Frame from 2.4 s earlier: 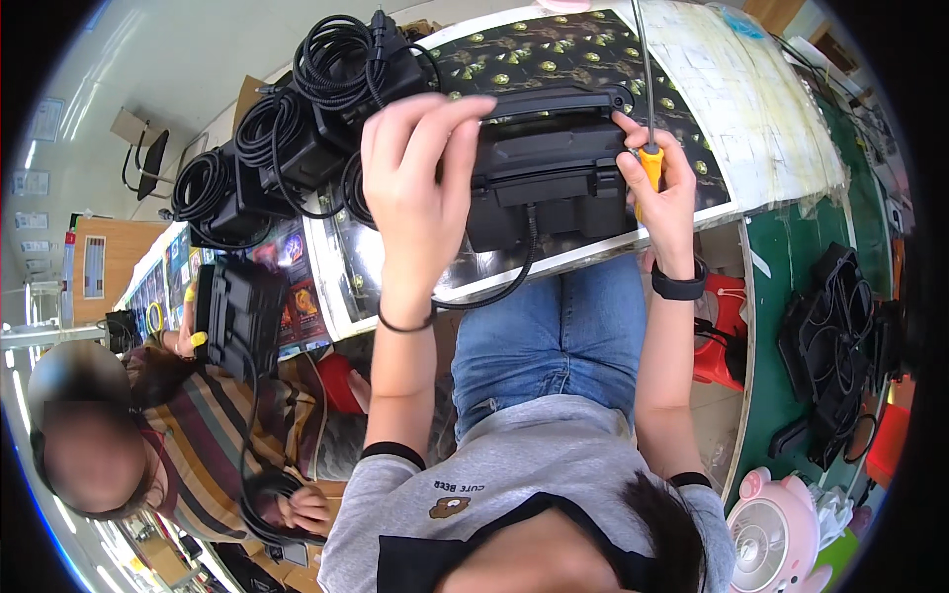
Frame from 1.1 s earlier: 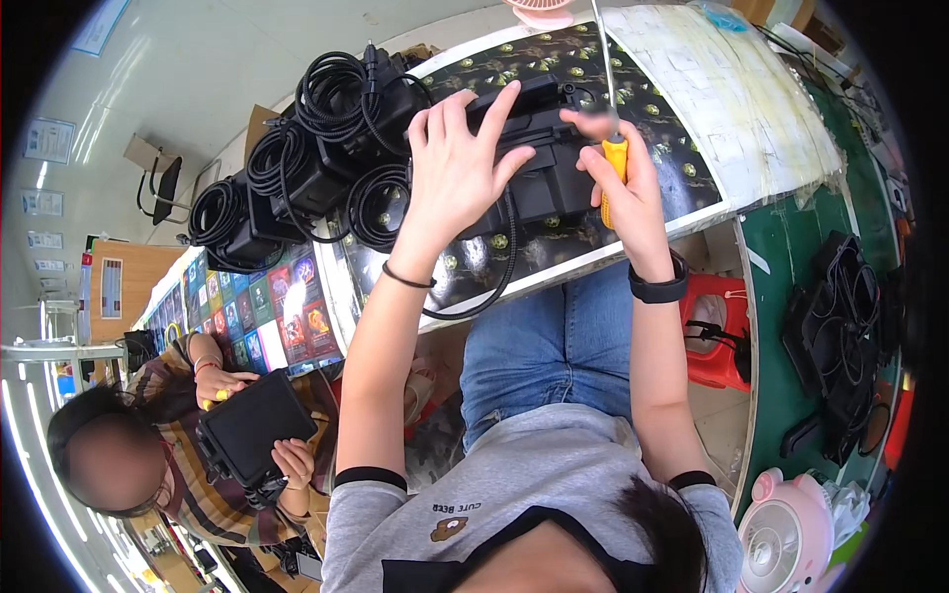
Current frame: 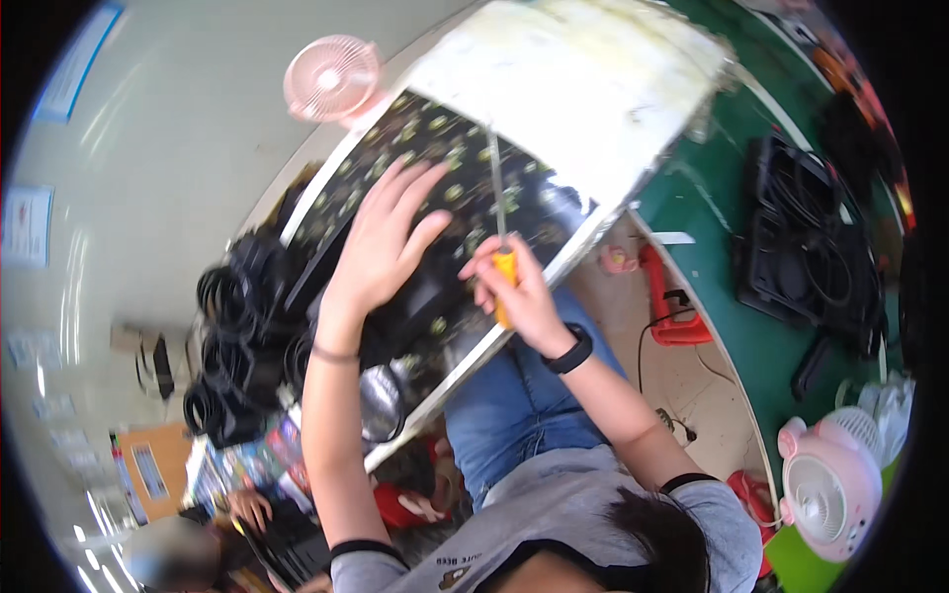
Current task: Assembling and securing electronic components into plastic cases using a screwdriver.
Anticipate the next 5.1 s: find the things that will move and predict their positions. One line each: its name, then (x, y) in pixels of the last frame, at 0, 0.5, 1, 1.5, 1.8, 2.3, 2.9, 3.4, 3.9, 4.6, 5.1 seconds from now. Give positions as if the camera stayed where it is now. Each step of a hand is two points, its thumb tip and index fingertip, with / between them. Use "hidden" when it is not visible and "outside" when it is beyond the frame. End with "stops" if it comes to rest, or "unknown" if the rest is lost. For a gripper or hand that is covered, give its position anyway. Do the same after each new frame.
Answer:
yellow-handled screwdriver: (504, 252) (678, 51) (781, 107) (812, 132) (791, 78) (714, 30) (570, 45) (546, 236) (533, 335) (508, 371) (514, 385)
black hinged plastic case: (857, 141) (857, 141) (857, 141) (857, 141) (830, 91) (747, 56) (641, 149) (645, 89) stops
left hand: (439, 218)/(433, 167) (450, 237)/(446, 198) (426, 240)/(427, 213) (333, 329)/(325, 296) (347, 331)/(336, 298) (348, 337)/(327, 303) (397, 322)/(378, 296) (394, 296)/(355, 264) (359, 307)/(308, 289) (388, 328)/(325, 315) (391, 330)/(320, 331)
right hand: (481, 258)/(479, 252) (647, 25)/(641, 10) outside (802, 131)/(812, 132) (775, 73)/(782, 74) (690, 31)/(697, 31) (557, 69)/(569, 41) (542, 256)/(538, 225) (556, 345)/(537, 324) (526, 393)/(509, 356) (534, 404)/(511, 375)

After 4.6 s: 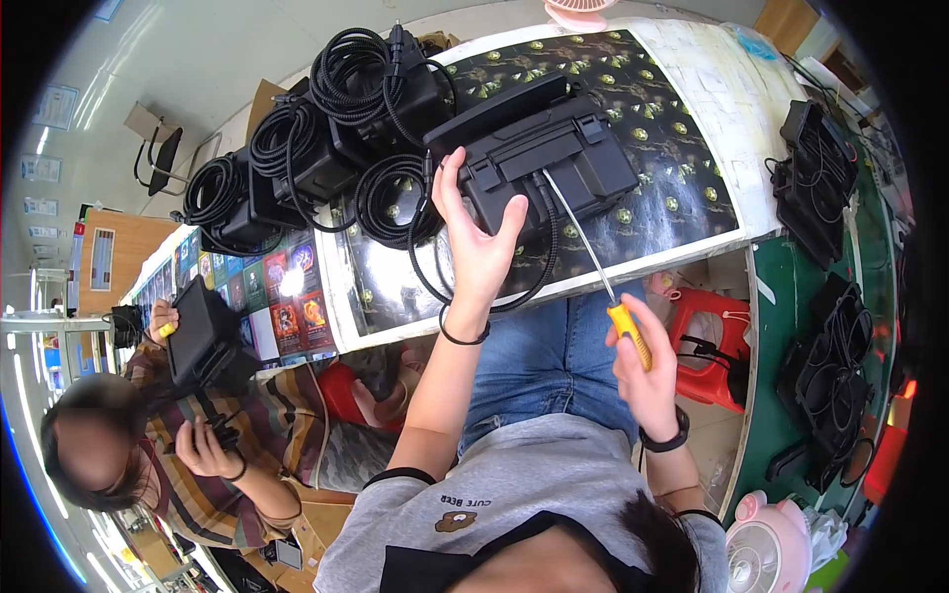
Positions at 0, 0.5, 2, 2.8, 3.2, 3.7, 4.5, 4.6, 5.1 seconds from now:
yellow-handled screwdriver: (617, 308) (626, 323) (634, 223) (584, 300) (600, 298) (716, 270) (589, 265) (594, 262) (614, 251)
black hinged plastic case: (541, 160) (538, 161) (498, 230) (459, 312) (468, 307) (590, 254) (393, 293) (400, 286) (321, 318)
coiled black cable: (397, 202) (397, 202) (397, 202) (397, 202) (397, 202) (397, 201) (397, 215) (395, 216) (310, 254)
left hand: (523, 201)/(459, 150) (526, 205)/(451, 159) (489, 302)/(382, 259) (417, 269)/(379, 257) (426, 256)/(416, 196) (446, 242)/(410, 191) (489, 289)/(468, 225) (516, 270)/(493, 223) (403, 261)/(390, 252)
right hand: (623, 338)/(624, 296) (628, 352)/(635, 312) (579, 272)/(607, 232) (479, 377)/(544, 305) (498, 371)/(568, 296) (692, 266)/(693, 247) (563, 263)/(553, 262) (569, 258)/(561, 256) (594, 248)/(585, 249)

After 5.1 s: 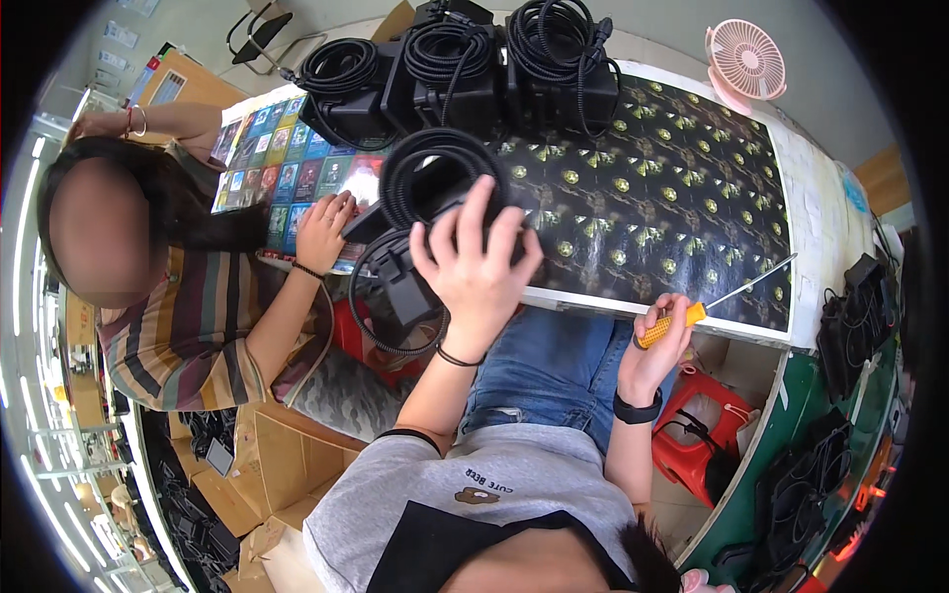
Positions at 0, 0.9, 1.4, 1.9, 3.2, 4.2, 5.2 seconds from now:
yellow-handled screwdriver: (700, 311) (723, 323) (850, 325) (782, 272) (772, 338) (756, 367) (746, 373)
black hinged plastic case: (420, 255) (387, 216) stops
black hinged plastic case: (856, 326) (856, 326) (859, 332) (820, 268) (697, 258) (676, 281) (664, 281)
coiled black cable: (442, 181) (310, 202) stops
coiled black cable: (857, 338) (857, 338) (855, 352) (819, 285) (728, 305) (557, 189) (557, 189)
white connector with red wire: hidden hidden hidden hidden hidden (598, 353) (527, 344)
left hand: (517, 230)/(512, 216) (459, 176)/(482, 166) (521, 227)/(535, 223) (547, 248)/(556, 233) (694, 343)/(745, 313) (574, 314)/(613, 272) (568, 330)/(565, 266)
right hand: (685, 300)/(676, 297) (707, 311)/(701, 310) (841, 319)/(849, 322) (772, 272)/(786, 267) (740, 330)/(754, 328) (723, 358)/(740, 362) (709, 362)/(729, 368)

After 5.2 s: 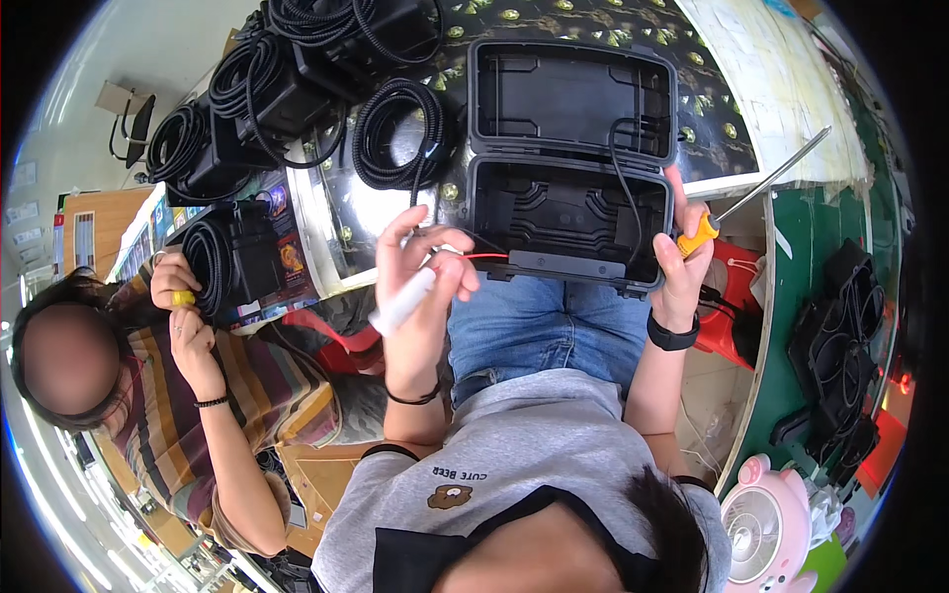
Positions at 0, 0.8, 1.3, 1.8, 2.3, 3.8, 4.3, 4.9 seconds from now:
yellow-handled screwdriver: (709, 227) (706, 225) (704, 224) (705, 224) (701, 225) (725, 98) (781, 146) (778, 205)
black hinged plastic case: (569, 166) (566, 165) (568, 167) (563, 168) (562, 169) (564, 168) (572, 141) (572, 172)
white connector with red wire: (406, 299) (465, 236) (549, 213) (545, 197) (536, 222) stops
left hand: (450, 266)/(422, 204) (486, 246)/(476, 207) (539, 218)/(546, 183) (462, 228)/(463, 167) (557, 290)/(528, 194) (592, 262)/(607, 252) (616, 245)/(635, 232) (583, 320)/(604, 324)
right hand: (655, 232)/(688, 230) (648, 236)/(682, 229) (650, 236)/(683, 230) (650, 235)/(682, 229) (646, 236)/(679, 231) (668, 93)/(696, 103) (705, 129)/(744, 153) (716, 170)/(743, 199)

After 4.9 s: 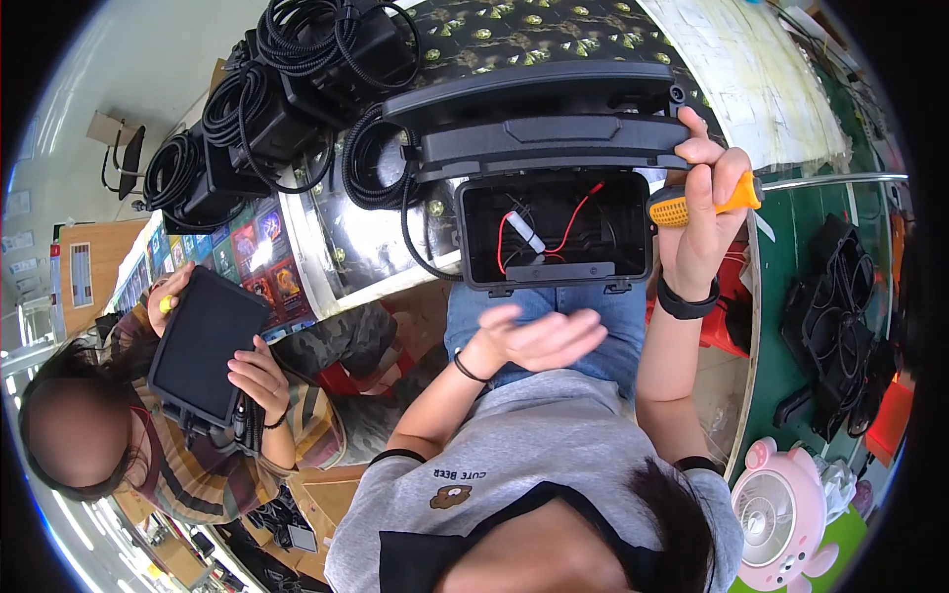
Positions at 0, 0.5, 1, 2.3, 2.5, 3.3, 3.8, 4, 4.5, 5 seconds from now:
yellow-handled screwdriver: (749, 190) (734, 151) (721, 134) (697, 168) (697, 179) (690, 171) (639, 139) (604, 121) (619, 158) (667, 165)
black hinged plastic case: (552, 181) (544, 159) (545, 158) (540, 153) (536, 131) (536, 141) (531, 133) (533, 129) (538, 124) (562, 116)
left hand: (575, 322)/(595, 323) (531, 260)/(500, 228) (525, 232)/(426, 192) (513, 173)/(464, 141) (510, 157)/(460, 120) (513, 172)/(477, 146) (511, 152)/(481, 120) (508, 142)/(481, 105) (523, 176)/(489, 122) (531, 146)/(495, 110)
right hand: (686, 164)/(715, 188) (670, 138)/(698, 151) (667, 126)/(685, 137) (645, 159)/(647, 137) (646, 156)/(649, 144) (638, 158)/(637, 121) (613, 135)/(615, 92) (604, 129)/(606, 70) (610, 168)/(605, 93) (641, 170)/(640, 117)

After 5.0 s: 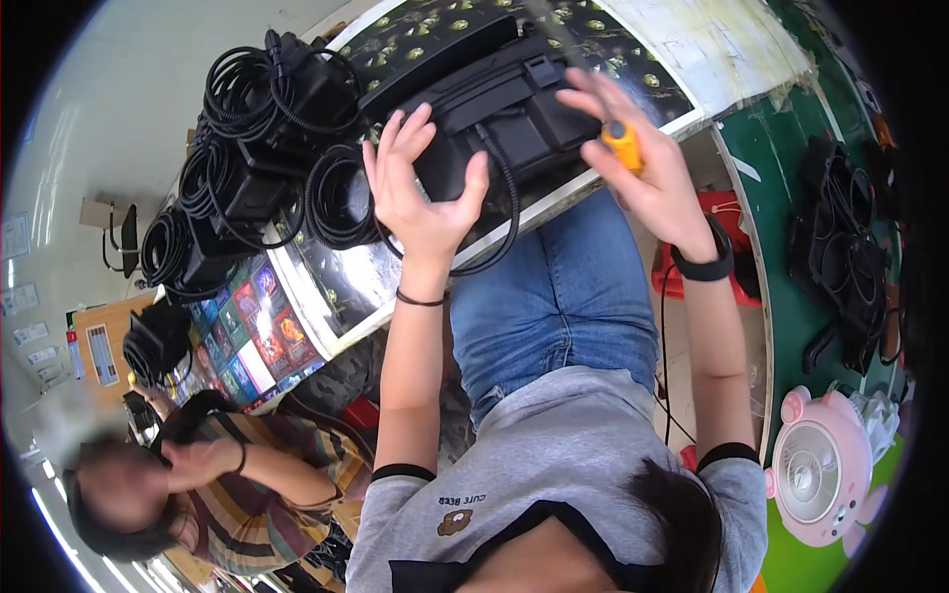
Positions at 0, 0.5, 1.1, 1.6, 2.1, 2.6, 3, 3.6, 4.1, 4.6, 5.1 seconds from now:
yellow-handled screwdriver: (615, 133) (639, 220) (681, 239) (630, 222) (619, 224) (590, 239) (585, 251) (573, 250) (679, 149) (647, 131) (659, 139)
black hinged plastic case: (497, 116) (496, 106) (499, 100) (491, 94) (488, 101) (481, 97) (471, 99) (472, 97) (483, 113) (526, 98) (463, 124)
left hand: (478, 153)/(431, 129) (483, 138)/(466, 117) (502, 101)/(493, 75) (447, 83)/(436, 58) (445, 107)/(415, 80) (440, 103)/(426, 91) (434, 104)/(414, 102) (425, 112)/(413, 104) (412, 143)/(389, 111) (577, 63)/(575, 32) (544, 62)/(550, 52)
right hand: (590, 147)/(574, 92) (635, 240)/(640, 196) (682, 258)/(688, 224) (643, 243)/(640, 207) (628, 244)/(628, 208) (607, 264)/(587, 220) (601, 276)/(583, 229) (584, 274)/(566, 242) (643, 191)/(643, 179) (620, 163)/(620, 154) (631, 167)/(630, 162)

